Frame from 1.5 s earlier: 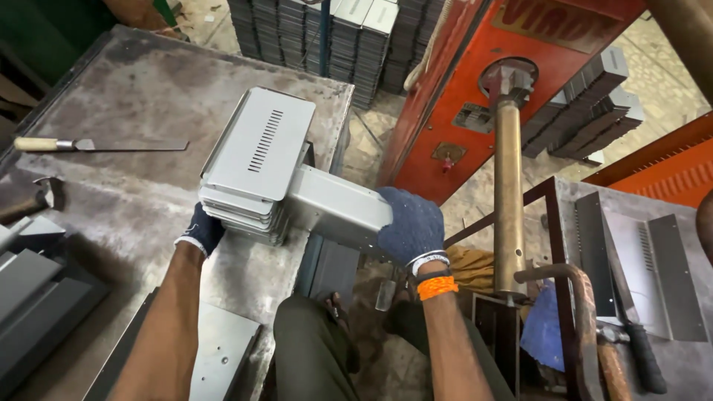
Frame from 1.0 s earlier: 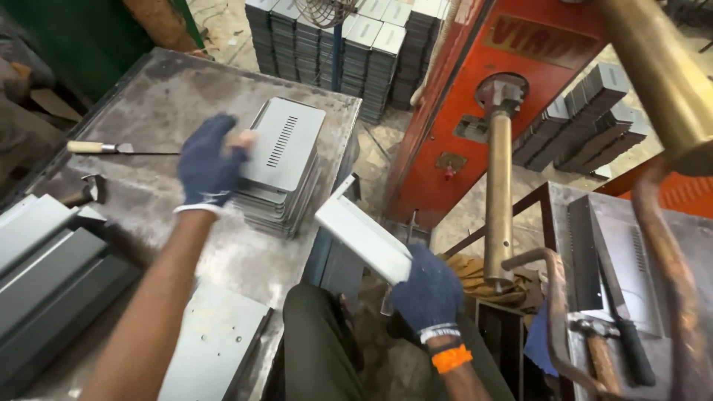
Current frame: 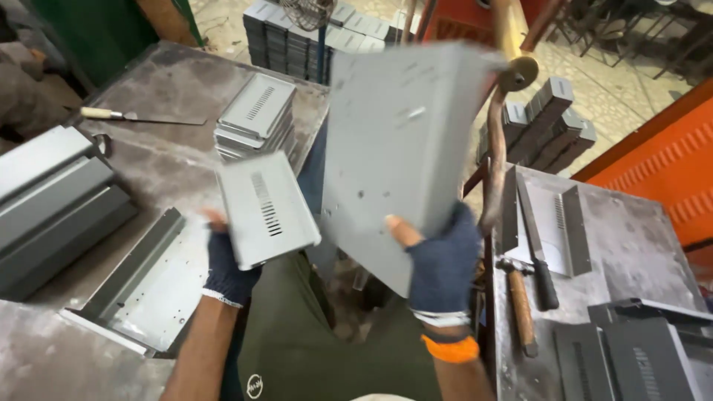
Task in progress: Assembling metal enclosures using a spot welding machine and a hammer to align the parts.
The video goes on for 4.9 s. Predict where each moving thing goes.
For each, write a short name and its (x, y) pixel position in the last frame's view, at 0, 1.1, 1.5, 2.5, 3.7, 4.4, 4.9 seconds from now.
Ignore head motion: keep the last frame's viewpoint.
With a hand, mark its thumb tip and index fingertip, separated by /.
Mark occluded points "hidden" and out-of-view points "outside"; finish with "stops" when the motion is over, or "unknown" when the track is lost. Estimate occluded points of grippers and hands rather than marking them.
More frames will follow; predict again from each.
grey sheet-metal enclosure body: (396, 156) (532, 250) (515, 255) (515, 244) (506, 201) (513, 218) (522, 205)
small grey vented end plate: (267, 209) (367, 261) (353, 242) (423, 255) (424, 218) (482, 285) (487, 281)
left hand: (241, 224)/(249, 218) (390, 274)/(395, 264) (348, 251)/(363, 249) (450, 314)/(420, 243) (449, 279)/(406, 210) (439, 232)/(449, 205) (453, 226)/(466, 214)
right hand: (396, 224)/(433, 205) (527, 303)/(522, 279) (508, 309)/(493, 290) (491, 299)/(489, 286) (494, 238)/(496, 230) (552, 264)/(541, 257) (556, 267)/(540, 256)

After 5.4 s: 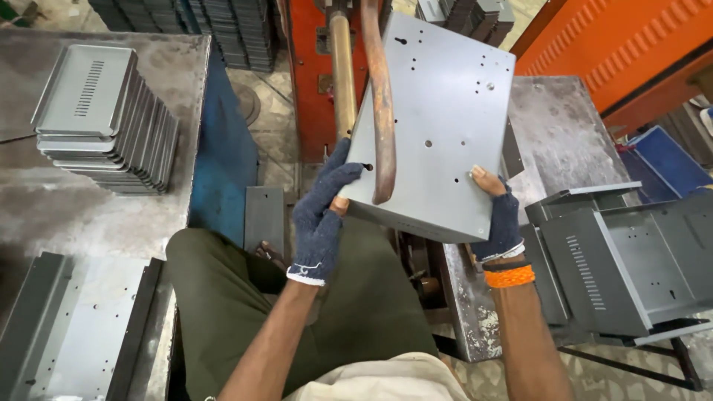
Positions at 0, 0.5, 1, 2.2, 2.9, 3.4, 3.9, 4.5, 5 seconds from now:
grey sheet-metal enclosure body: (432, 128) (429, 132) (425, 127) (362, 125) (373, 128) (396, 207) (443, 170) (446, 181) (441, 162)
small grey vented end plate: (412, 227) (411, 231) (422, 220) (353, 217) (357, 216) (339, 186) (348, 193) (352, 204) (348, 187)
left hand: (350, 188)/(361, 169) (349, 191)/(358, 171) (386, 215)/(365, 160) (302, 210)/(281, 168) (314, 193)/(275, 164) (366, 181)/(340, 144) (369, 211)/(347, 153) (372, 222)/(351, 165) (364, 197)/(346, 147)
right hand: (494, 181)/(475, 171) (486, 186)/(476, 170) (485, 158)/(479, 147) (422, 173)/(406, 168) (432, 183)/(418, 172) (389, 166)/(397, 178) (402, 155)/(419, 167) (403, 171)/(416, 177) (401, 153)/(410, 158)

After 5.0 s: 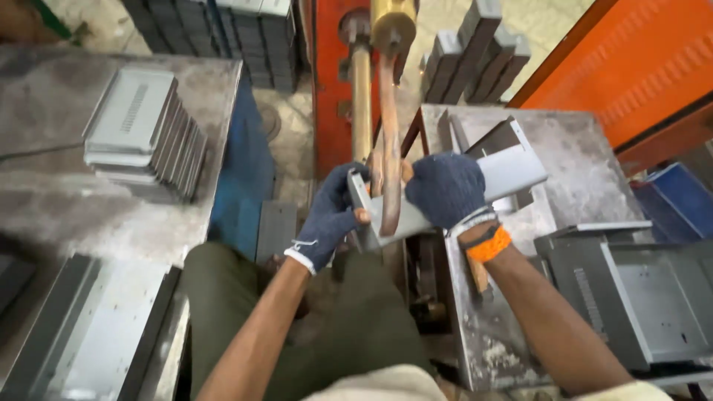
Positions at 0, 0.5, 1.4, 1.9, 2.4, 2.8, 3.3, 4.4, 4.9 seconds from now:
grey sheet-metal enclosure body: (451, 187) (456, 205) (283, 184) (286, 177) (288, 181) (290, 186) (303, 173) (284, 256) (287, 259)
small grey vented end plate: (361, 206) (362, 228) (399, 214) (398, 205) (399, 209) (401, 213) (403, 198) (395, 251) (397, 252)
wooden-handled ball-peen hammer: (478, 271) (478, 271) (478, 271) (478, 271) (478, 271) (478, 271) (478, 271) (451, 325) (428, 306)
left hand: (376, 216)/(362, 169) (324, 193)/(369, 178) (349, 182)/(329, 187) (344, 178)/(326, 184) (347, 185)/(333, 186) (353, 190)/(338, 193) (363, 174)/(347, 172) (333, 219)/(314, 235) (331, 216)/(314, 233)
right hand: (413, 176)/(422, 181) (424, 185)/(437, 197) (371, 238)/(389, 178) (378, 234)/(397, 189) (380, 234)/(396, 192) (381, 240)/(395, 196) (419, 192)/(396, 178) (442, 325)/(433, 332) (419, 319)/(421, 315)

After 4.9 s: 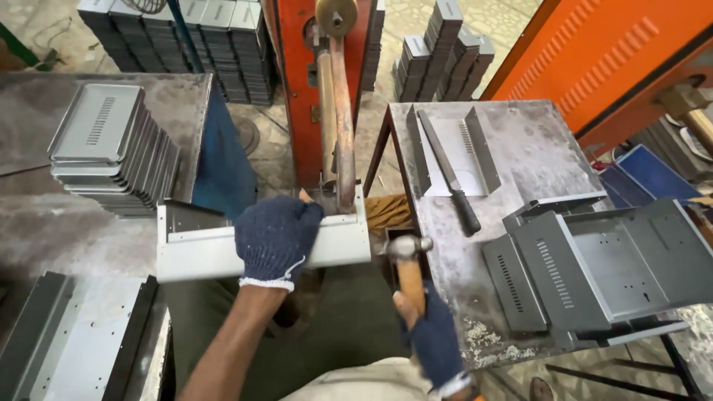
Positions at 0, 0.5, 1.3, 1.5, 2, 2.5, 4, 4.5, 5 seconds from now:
grey sheet-metal enclosure body: (263, 239) (322, 286) (609, 229) (613, 232) (613, 232) (613, 232) (613, 232) (613, 232) hidden
small grey vented end plate: (362, 221) (435, 274) (571, 235) (527, 215) (527, 215) (527, 215) (527, 215) (527, 215) hidden
wooden-handled ball-peen hammer: (410, 284) (452, 243) (439, 243) stops
grey sheet-metal enclosure body: (84, 340) (84, 340) (84, 340) (71, 320) outside (164, 187) (457, 132) (414, 191) (409, 193)
small grey vented end plate: (98, 121) (98, 121) (98, 121) (98, 121) (98, 121) (108, 99) (254, 223) (297, 240) (321, 230)
left hand: (306, 199)/(291, 217) (366, 254)/(347, 283) (201, 273)/(192, 251) (154, 314)/(121, 313) (127, 283)/(139, 253) (136, 122)/(110, 115) (242, 221)/(278, 219) (275, 226)/(316, 237) (298, 214)/(325, 228)
right hand: (401, 297)/(404, 294) (454, 239)/(444, 229) (680, 253)/(677, 280) (533, 236)/(541, 254) (143, 259)/(102, 227) (282, 263)/(296, 229) (467, 190)/(481, 158) (541, 264)/(531, 252) (429, 205)/(414, 202)

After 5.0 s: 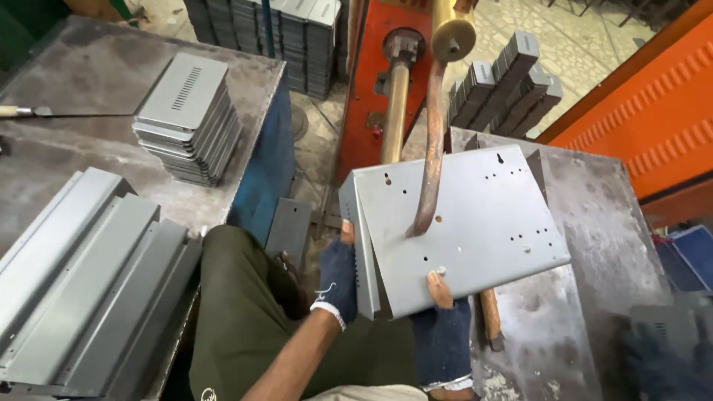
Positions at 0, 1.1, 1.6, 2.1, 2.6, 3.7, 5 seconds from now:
grey sheet-metal enclosure body: (459, 228) (460, 167) (462, 170) (465, 173) (453, 182) (411, 168) (465, 185)
small grey vented end plate: (361, 245) (369, 186) (371, 184) (373, 195) (362, 208) (348, 232) (427, 264)
left hand: (344, 225)/(363, 243) (396, 259)/(355, 165) (397, 253)/(358, 163) (399, 263)/(358, 171) (352, 239)/(351, 185) (298, 185)/(307, 174) (383, 209)/(396, 197)
right hand: (465, 239)/(449, 232) (435, 216)/(433, 198) (438, 208)/(442, 203) (439, 224)/(432, 211) (436, 238)/(437, 220) (428, 229)/(421, 212) (504, 237)/(497, 224)

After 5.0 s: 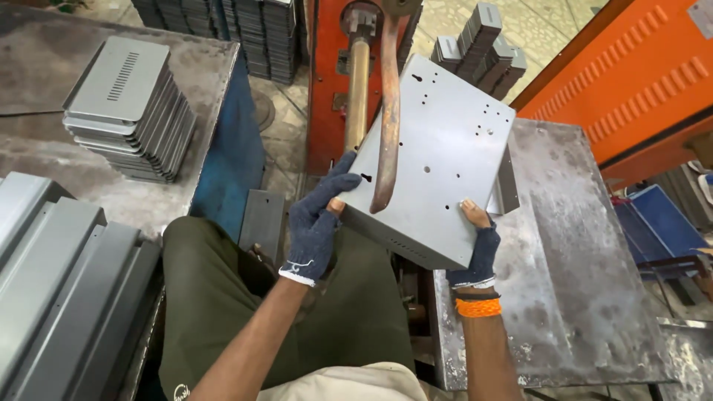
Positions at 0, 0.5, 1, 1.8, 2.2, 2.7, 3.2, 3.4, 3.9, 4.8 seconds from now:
grey sheet-metal enclosure body: (429, 162) (432, 159) (420, 162) (424, 146) (421, 146) (389, 138) (365, 143) (355, 148) (368, 141) (414, 193)
small grey vented end plate: (399, 244) (398, 245) (388, 248) (413, 234) (397, 232) (375, 229) (340, 231) (328, 232) (339, 229) (338, 194)
left hand: (347, 191)/(359, 178) (349, 196)/(360, 182) (339, 190)/(353, 178) (385, 223)/(360, 176) (382, 225)/(350, 174) (334, 223)/(314, 170) (281, 221)/(278, 183) (275, 213)/(273, 194) (288, 207)/(281, 188) (354, 195)/(337, 154)
right hand: (475, 213)/(468, 200) (478, 219)/(473, 200) (468, 224)/(460, 207) (472, 186)/(470, 179) (475, 185)/(470, 178) (440, 186)/(437, 176) (414, 187)/(402, 185) (398, 183)/(394, 171) (417, 199)/(416, 185) (400, 170)/(402, 171)

